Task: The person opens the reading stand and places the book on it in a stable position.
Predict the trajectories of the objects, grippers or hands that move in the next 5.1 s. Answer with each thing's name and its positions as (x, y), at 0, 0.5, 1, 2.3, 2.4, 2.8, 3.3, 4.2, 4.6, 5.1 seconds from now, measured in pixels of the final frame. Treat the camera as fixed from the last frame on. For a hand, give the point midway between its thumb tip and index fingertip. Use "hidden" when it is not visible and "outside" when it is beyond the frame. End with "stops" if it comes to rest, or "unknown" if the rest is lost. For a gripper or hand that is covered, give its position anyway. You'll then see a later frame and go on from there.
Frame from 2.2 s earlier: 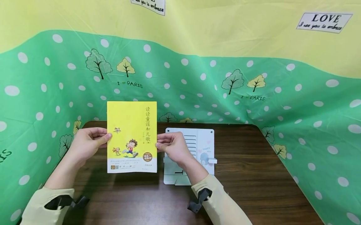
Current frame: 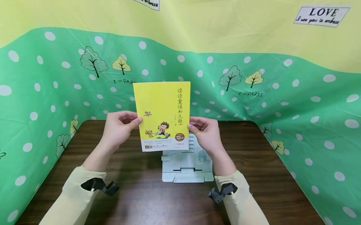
yellow children's book: (164, 117) (171, 118) (177, 120) (188, 127) (188, 127) (188, 128) (188, 130) (188, 131) (188, 134) (188, 138)
left hand: (146, 118) (154, 118) (161, 120) (173, 127) (174, 127) (174, 127) (175, 130) (175, 130) (175, 132) (175, 135)
right hand: (193, 123) (200, 123) (205, 125) (214, 131) (214, 131) (213, 132) (213, 134) (212, 135) (213, 138) (213, 141)

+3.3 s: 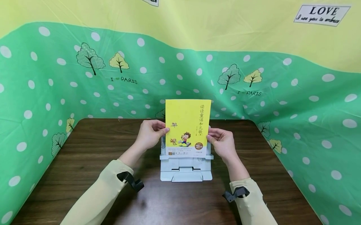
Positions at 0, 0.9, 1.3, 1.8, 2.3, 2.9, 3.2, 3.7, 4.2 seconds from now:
yellow children's book: (187, 129) (187, 130) (187, 133) (187, 137) (186, 141) (186, 144) stops
left hand: (173, 129) (174, 129) (174, 131) (174, 135) (174, 138) stops
right hand: (212, 133) (211, 134) (212, 138) (212, 140) (211, 144) (211, 147) stops

